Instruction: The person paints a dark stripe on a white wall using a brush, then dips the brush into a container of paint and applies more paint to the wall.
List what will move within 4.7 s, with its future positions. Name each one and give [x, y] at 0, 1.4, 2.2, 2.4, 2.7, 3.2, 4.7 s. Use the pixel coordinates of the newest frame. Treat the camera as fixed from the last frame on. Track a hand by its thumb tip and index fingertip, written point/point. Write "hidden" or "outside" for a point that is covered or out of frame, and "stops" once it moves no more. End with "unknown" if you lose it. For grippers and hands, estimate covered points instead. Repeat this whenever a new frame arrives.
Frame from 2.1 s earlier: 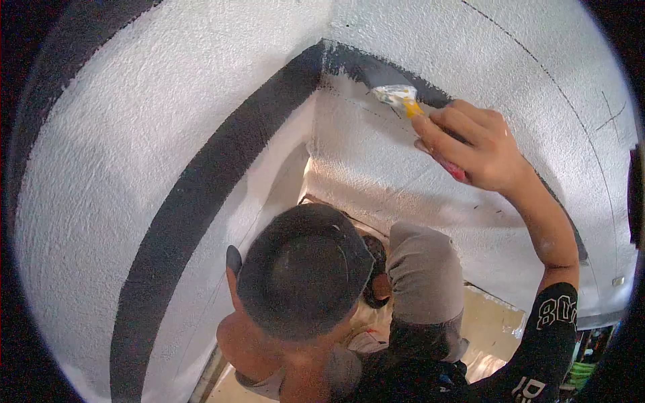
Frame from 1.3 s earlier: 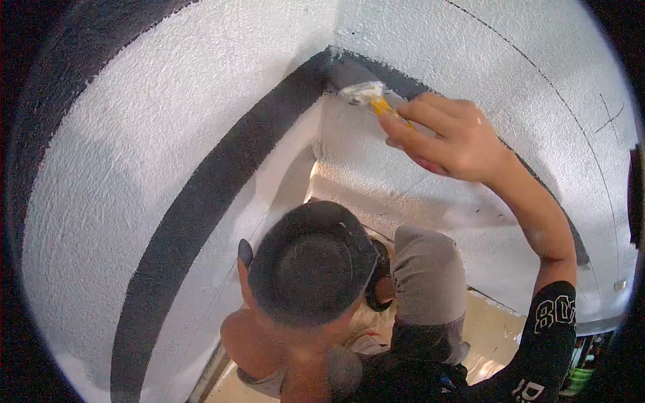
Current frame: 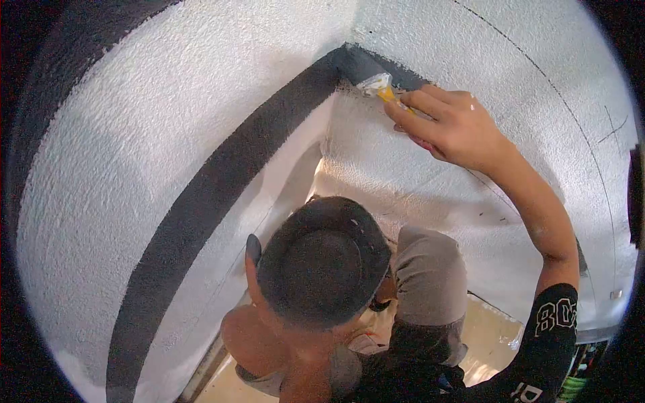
paintbrush with yellow and red handle: [385, 94] [376, 99] [396, 102] [417, 118] [386, 99] [414, 114] [560, 297]
paint-stained plastic container: [322, 262] [321, 261] [322, 253] [319, 253] [322, 254] [320, 244] [343, 241]
left hand: [367, 287]/[265, 243] [359, 283]/[262, 245] [368, 274]/[295, 227] [354, 273]/[272, 249] [363, 280]/[255, 243] [346, 269]/[287, 238] [364, 236]/[317, 224]
right hand: [412, 130]/[390, 107] [400, 133]/[383, 115] [416, 143]/[404, 122] [436, 154]/[424, 131] [411, 139]/[391, 117] [437, 153]/[424, 132] [556, 311]/[559, 308]

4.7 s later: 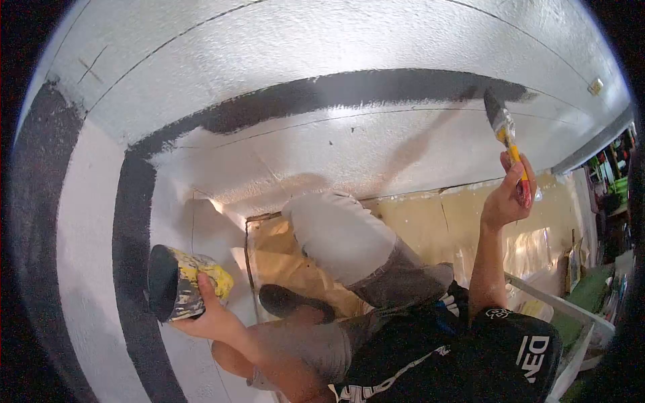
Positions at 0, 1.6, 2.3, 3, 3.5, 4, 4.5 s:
paintbrush with yellow and red handle: [510, 144] [207, 172] [172, 190] [240, 153] [264, 159] [211, 168] [228, 158]
paint-stained plastic container: [186, 284] hidden [177, 299] stops
right hand: [517, 164]/[521, 155] [219, 180]/[208, 173] [188, 204]/[176, 199] [251, 165]/[240, 156] [277, 175]/[266, 166] [222, 179]/[212, 173] [247, 170]/[247, 161]

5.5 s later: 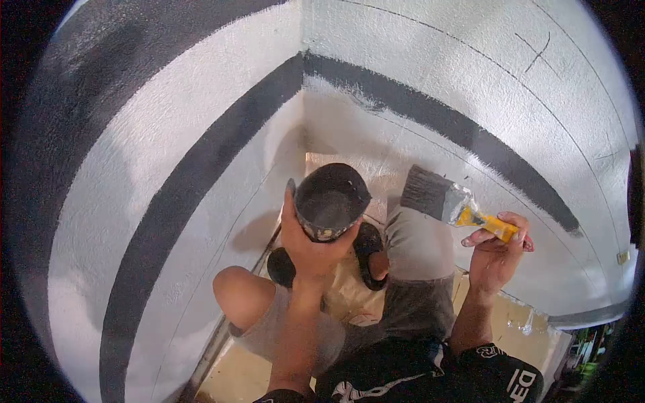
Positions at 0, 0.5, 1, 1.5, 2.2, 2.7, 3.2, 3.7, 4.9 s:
paintbrush with yellow and red handle: [466, 214] [441, 182] [430, 183] [406, 192] [434, 182] [449, 181] [416, 188] [425, 199] [359, 105]
paint-stained plastic container: [331, 201] [355, 199] [368, 207] [378, 214] [371, 204] [372, 203] [374, 199] [368, 196] [299, 188]
left hand: [355, 221]/[286, 184] [372, 222]/[311, 178] [384, 229]/[324, 182] [386, 235]/[342, 187] [388, 232]/[336, 181] [381, 233]/[339, 173] [385, 232]/[342, 172] [383, 232]/[333, 170] [332, 208]/[284, 167]
right hand: [522, 233]/[503, 216] [512, 195]/[492, 174] [487, 163]/[463, 163] [435, 169]/[430, 173] [481, 152]/[460, 159] [509, 187]/[488, 167] [436, 238]/[437, 200] [454, 246]/[451, 206] [366, 133]/[360, 116]

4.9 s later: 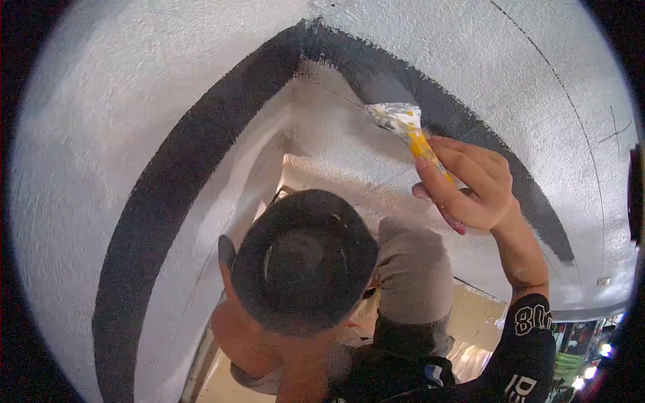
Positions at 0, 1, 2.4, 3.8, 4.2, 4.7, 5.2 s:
paintbrush with yellow and red handle: [414, 137] [435, 131] [471, 162] [472, 165] [479, 172] [479, 166] [487, 170]
paint-stained plastic container: [304, 261] [303, 261] [290, 261] [295, 253] [295, 252] [289, 253] [282, 253]
left hand: [351, 280]/[281, 233] [358, 277]/[285, 228] [335, 276]/[245, 258] [358, 267]/[257, 244] [358, 264]/[261, 238] [341, 272]/[252, 250] [318, 269]/[236, 256]
right hand: [416, 183]/[420, 164] [439, 172]/[440, 159] [468, 203]/[474, 186] [474, 208]/[481, 192] [479, 215]/[485, 198] [480, 209]/[486, 192] [488, 211]/[495, 197]

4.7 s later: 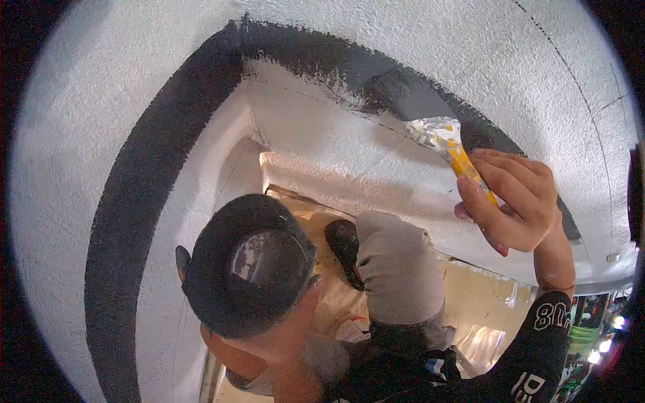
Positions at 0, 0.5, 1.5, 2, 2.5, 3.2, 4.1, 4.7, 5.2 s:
paintbrush with yellow and red handle: [451, 150] [463, 154] [349, 128] [284, 102] [353, 100] [307, 120] [233, 73] [220, 77] [216, 83]
paint-stained plastic container: [249, 266] [246, 265] [249, 278] [248, 298] [284, 322] [290, 321] [293, 332] [302, 326] [288, 335]
left hand: [310, 280]/[210, 267] [286, 277]/[203, 272] [263, 300]/[202, 258] [189, 290]/[211, 259] [313, 333]/[199, 287] [322, 337]/[205, 289] [331, 344]/[222, 294] [330, 331]/[230, 296] [326, 347]/[218, 295]
right hand: [458, 201]/[462, 182] [469, 203]/[475, 187] [370, 170]/[357, 141] [316, 147]/[288, 124] [365, 129]/[372, 100] [332, 148]/[317, 134] [211, 52]/[240, 40] [201, 63]/[221, 51] [197, 62]/[214, 48]

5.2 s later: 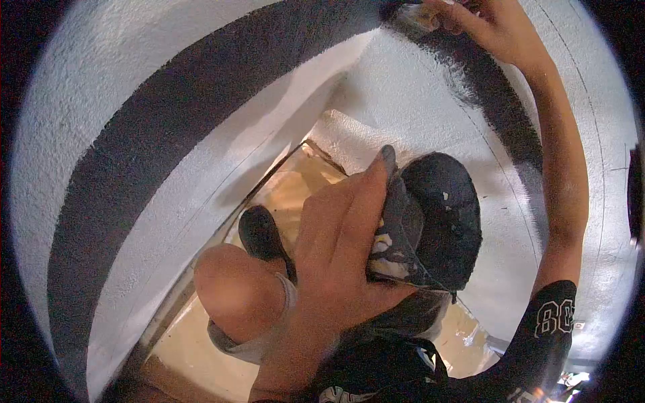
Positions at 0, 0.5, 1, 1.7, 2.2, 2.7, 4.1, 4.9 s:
paintbrush with yellow and red handle: [423, 16] [423, 8] [469, 18] [509, 199] [513, 202] [556, 204] [541, 160] [469, 30]
paint-stained plastic container: [423, 224] [422, 223] [427, 212] [449, 208] [450, 219] [452, 219] [439, 205] [416, 207]
left hand: [431, 258]/[375, 157] [419, 252]/[369, 152] [432, 251]/[377, 151] [433, 226]/[420, 158] [439, 237]/[424, 168] [439, 250]/[424, 167] [442, 239]/[408, 150] [414, 243]/[353, 146]
right hand: outside outside [498, 1]/[493, 8] [534, 187]/[524, 186] [540, 189]/[529, 184] [595, 250]/[584, 193] [601, 166]/[583, 142] [478, 8]/[481, 22]

